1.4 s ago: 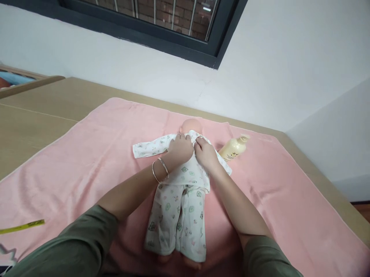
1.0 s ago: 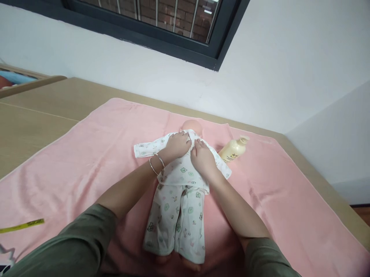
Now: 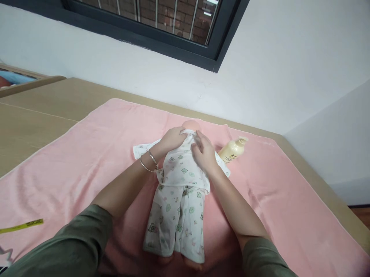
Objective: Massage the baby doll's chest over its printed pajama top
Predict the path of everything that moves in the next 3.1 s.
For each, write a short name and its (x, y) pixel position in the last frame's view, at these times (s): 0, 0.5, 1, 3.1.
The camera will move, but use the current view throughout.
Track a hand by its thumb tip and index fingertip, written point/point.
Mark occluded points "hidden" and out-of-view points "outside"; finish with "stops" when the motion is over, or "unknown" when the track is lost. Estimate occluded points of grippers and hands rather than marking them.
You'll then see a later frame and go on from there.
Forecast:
baby doll in printed pajamas: (182, 183) (183, 184) (184, 184) (178, 197)
left hand: (185, 132)/(188, 131) (183, 129)/(185, 124) (185, 130)/(187, 126) (202, 127)/(214, 125)
right hand: (193, 144)/(193, 131) (186, 147)/(185, 137) (193, 147)/(189, 136) (183, 180)/(200, 141)

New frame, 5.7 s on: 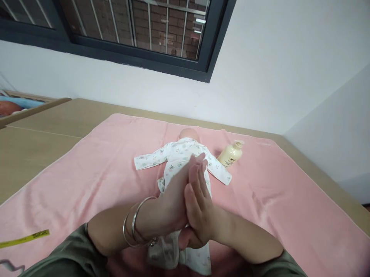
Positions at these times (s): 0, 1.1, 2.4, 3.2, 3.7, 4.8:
baby doll in printed pajamas: (179, 174) (183, 189) (182, 192) stops
left hand: (201, 165)/(209, 154) (181, 142)/(185, 147) (181, 142)/(184, 149) (186, 150)/(186, 147) (188, 152)/(185, 146) (185, 150)/(184, 148)
right hand: (167, 260)/(191, 190) (184, 155)/(180, 146) (185, 161)/(179, 148) (192, 151)/(192, 144) (195, 148)/(193, 146) (189, 153)/(186, 148)

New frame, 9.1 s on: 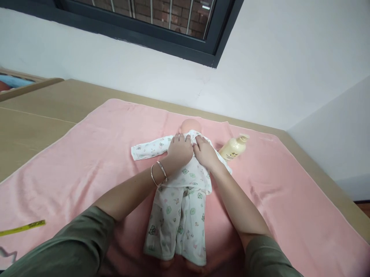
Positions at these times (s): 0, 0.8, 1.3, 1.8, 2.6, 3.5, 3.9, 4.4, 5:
right hand: (195, 142)/(192, 138) (193, 148)/(192, 140) (196, 141)/(192, 140) (193, 148)/(189, 142) (193, 142)/(197, 134) (189, 149)/(191, 138) (193, 142)/(193, 137) (194, 145)/(190, 143) (191, 148)/(190, 139)

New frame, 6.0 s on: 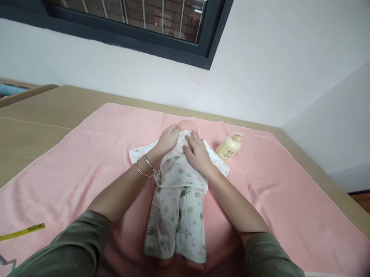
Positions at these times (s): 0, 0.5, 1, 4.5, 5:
baby doll in printed pajamas: (180, 185) (175, 183) (172, 180) (181, 184) (181, 184)
left hand: (178, 124)/(183, 126) (187, 141)/(187, 136) (212, 145)/(209, 138) unknown
right hand: (184, 145)/(184, 135) (207, 133)/(203, 121) (264, 131)/(257, 119) unknown

